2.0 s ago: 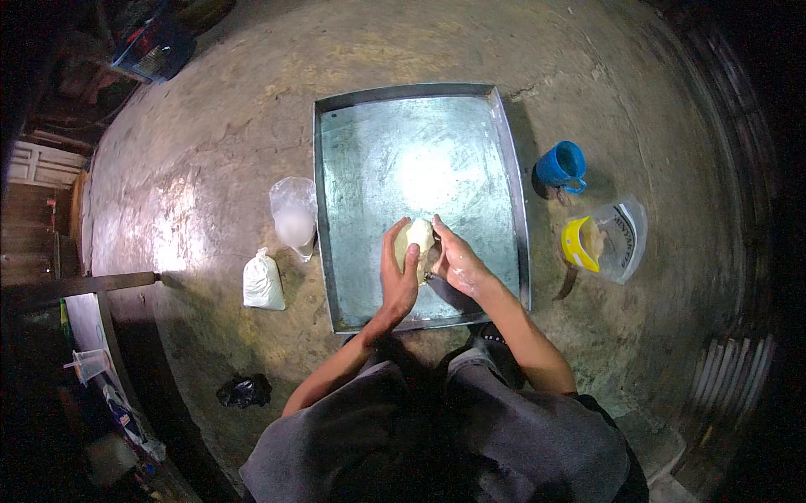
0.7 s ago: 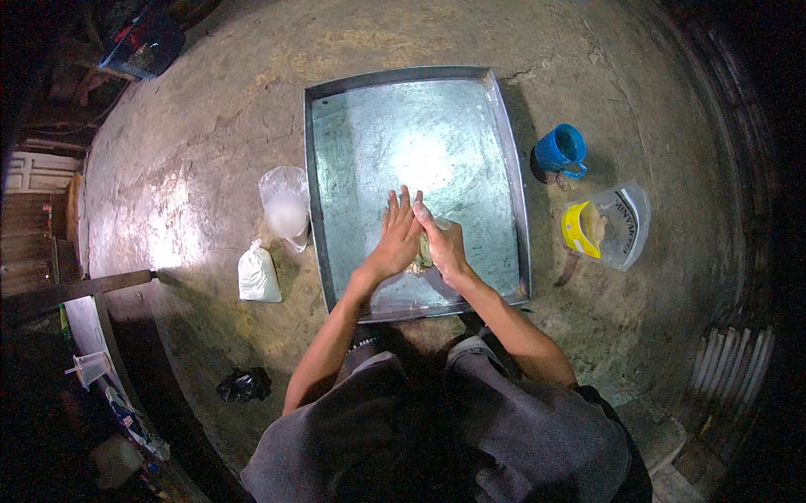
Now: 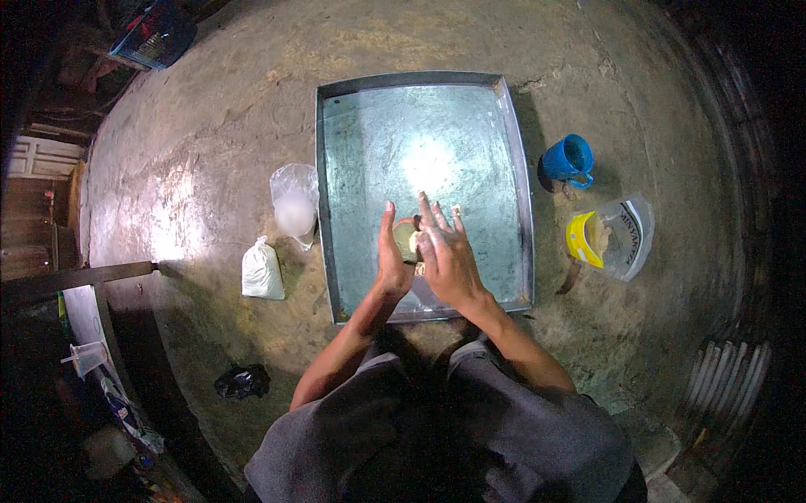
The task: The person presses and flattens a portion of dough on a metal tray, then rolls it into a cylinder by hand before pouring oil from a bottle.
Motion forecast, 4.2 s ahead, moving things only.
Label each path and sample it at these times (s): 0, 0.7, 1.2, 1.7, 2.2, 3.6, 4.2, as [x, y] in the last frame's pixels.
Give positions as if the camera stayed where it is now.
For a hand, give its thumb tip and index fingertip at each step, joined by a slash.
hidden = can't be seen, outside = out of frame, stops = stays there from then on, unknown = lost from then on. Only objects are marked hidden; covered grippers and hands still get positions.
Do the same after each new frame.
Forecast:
pale yellow dough: [407, 240] [436, 244] [421, 239] [409, 252] [447, 249] [409, 254] [438, 254]
left hand: [383, 206]/[421, 221] [432, 226]/[428, 204] [385, 221]/[416, 212] [386, 214]/[412, 229] [447, 235]/[440, 207] [384, 216]/[422, 232] [407, 236]/[414, 217]
right hand: [419, 238]/[427, 195] [440, 210]/[419, 230] [404, 236]/[416, 229] [431, 239]/[427, 223] [459, 212]/[422, 215] [417, 247]/[423, 217] [443, 240]/[431, 236]

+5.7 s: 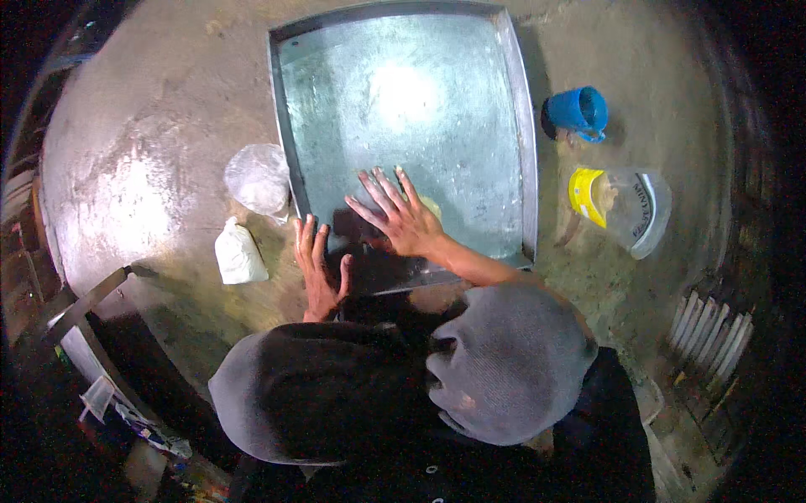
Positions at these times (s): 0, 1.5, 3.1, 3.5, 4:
pale yellow dough: [421, 216] [421, 192] stops
left hand: [343, 254]/[322, 225] [366, 217]/[372, 203] [341, 250]/[332, 222] [337, 249]/[327, 223] [334, 247]/[325, 222]
right hand: [365, 241]/[348, 199] [430, 176]/[422, 155] [369, 158]/[358, 126] [409, 142]/[406, 113] [403, 137]/[400, 106]

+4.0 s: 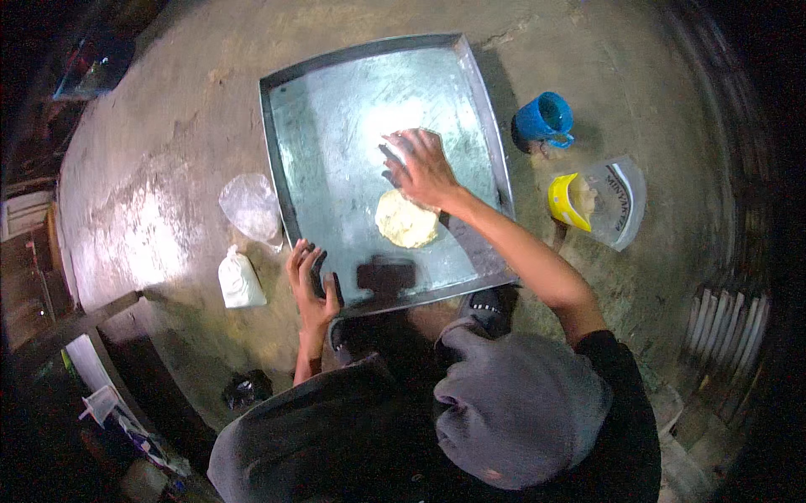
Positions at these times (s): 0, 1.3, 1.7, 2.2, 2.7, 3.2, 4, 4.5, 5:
right hand: [386, 169]/[382, 141] [363, 206]/[342, 179] [357, 235]/[337, 219] [337, 201]/[324, 174] [327, 216]/[313, 188] [329, 206]/[301, 184] [351, 191]/[338, 159] [339, 183]/[328, 155] [347, 156]/[341, 132]

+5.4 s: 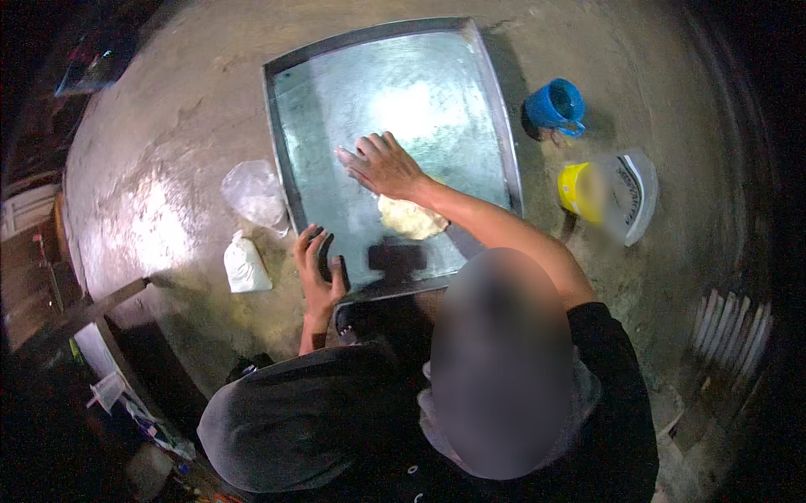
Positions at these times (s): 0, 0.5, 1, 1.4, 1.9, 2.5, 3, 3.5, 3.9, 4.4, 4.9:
pale yellow dough: [413, 207] [417, 201] [417, 199] [416, 198] [410, 206] [361, 171] [358, 183] [363, 190] stops
left hand: [333, 258]/[325, 235] [335, 252]/[328, 228] [337, 251]/[331, 228] [344, 251]/[342, 227] [306, 235]/[296, 217] [322, 231]/[308, 212] stops
right hand: [353, 174]/[341, 151] [360, 135]/[359, 114] [418, 201]/[432, 161] [420, 196]/[438, 171] [417, 213]/[425, 187] [379, 187]/[361, 178] [314, 164]/[306, 137] [323, 195]/[309, 177] [318, 174]/[309, 155] [331, 201]/[322, 182] [346, 147]/[344, 126]

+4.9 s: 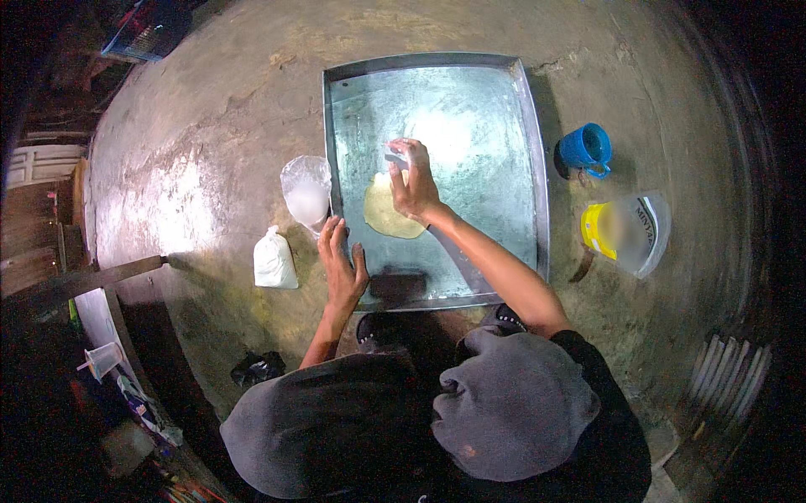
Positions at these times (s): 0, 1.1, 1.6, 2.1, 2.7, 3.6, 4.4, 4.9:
left hand: [355, 245]/[343, 219] [373, 254]/[356, 222] [369, 249]/[351, 219] [364, 252]/[347, 224] [353, 243]/[340, 218] [358, 249]/[341, 222] stops
right hand: [392, 163]/[392, 143] [363, 180]/[343, 167] [376, 158]/[366, 141] [355, 213]/[350, 203] [358, 219]/[348, 205] [353, 170]/[343, 149] [348, 188]/[338, 162] [352, 169]/[342, 140]

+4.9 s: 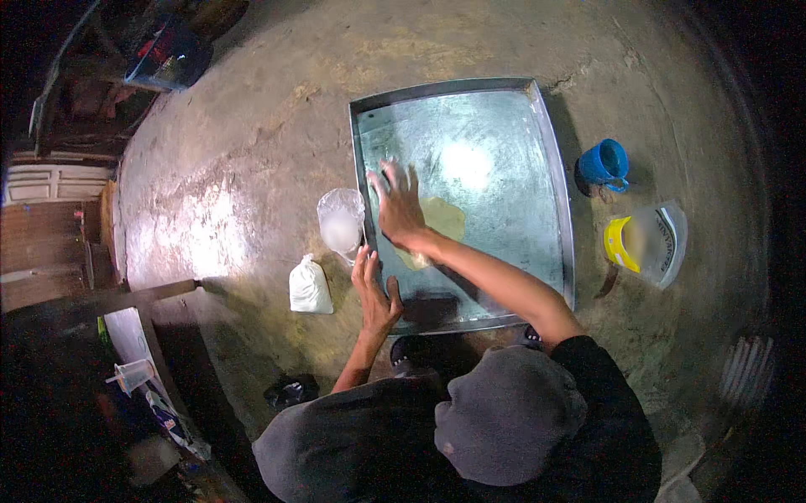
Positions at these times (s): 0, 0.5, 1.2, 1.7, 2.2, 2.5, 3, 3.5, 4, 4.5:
right hand: [382, 197]/[371, 170] [379, 179]/[376, 152] [407, 162]/[407, 137] [404, 175]/[395, 151] [421, 156]/[420, 133] [416, 158]/[413, 135] [432, 167]/[430, 143] [433, 176]/[427, 154] [423, 212]/[408, 192] [388, 240]/[373, 229]

